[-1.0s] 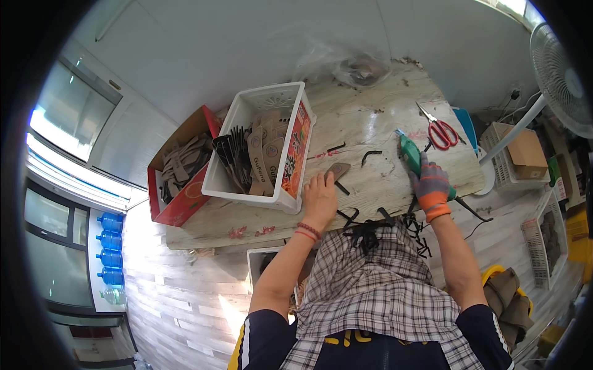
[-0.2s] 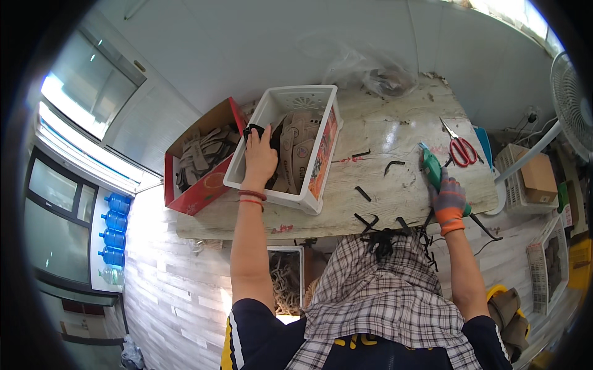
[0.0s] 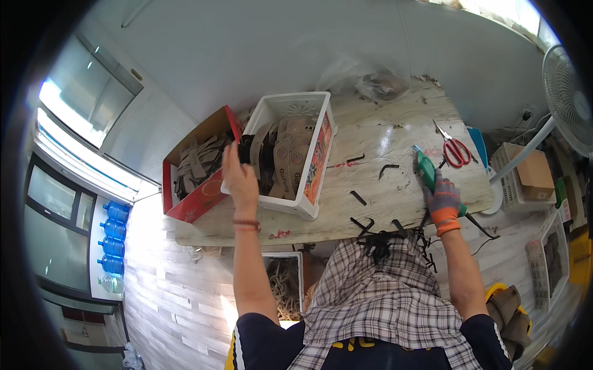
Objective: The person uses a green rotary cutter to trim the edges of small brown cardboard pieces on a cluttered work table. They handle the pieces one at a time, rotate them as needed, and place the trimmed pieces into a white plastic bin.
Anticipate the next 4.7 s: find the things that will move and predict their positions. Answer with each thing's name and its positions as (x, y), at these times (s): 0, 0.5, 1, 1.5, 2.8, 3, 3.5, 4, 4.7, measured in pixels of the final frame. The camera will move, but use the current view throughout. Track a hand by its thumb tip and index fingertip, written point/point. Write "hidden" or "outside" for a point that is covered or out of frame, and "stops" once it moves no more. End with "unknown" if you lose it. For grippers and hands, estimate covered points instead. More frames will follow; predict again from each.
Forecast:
white plastic bin with red label: (283, 154) (286, 146) (311, 114) (316, 92) (310, 94) stops
red cardboard box: (200, 165) (200, 165) (200, 165) (200, 165) (214, 168) (223, 184) (248, 190) stops
green rotary cutter: (428, 174) (427, 174) (426, 174) (429, 175) (438, 168) (435, 166) (432, 162) (432, 164) (422, 172)
left hand: (246, 169)/(232, 149) (284, 185)/(278, 178) (279, 139)/(280, 139) (313, 120)/(312, 97) (223, 178)/(223, 175) (252, 188)/(252, 184) (229, 181)/(219, 165) (242, 220)/(239, 177) (243, 202)/(240, 169)
right hand: (428, 190)/(439, 170) (426, 191)/(439, 171) (427, 193)/(440, 172) (429, 193)/(441, 173) (437, 179)/(449, 166) (435, 180)/(446, 163) (434, 177)/(442, 157) (434, 177)/(442, 159) (399, 166)/(407, 143)

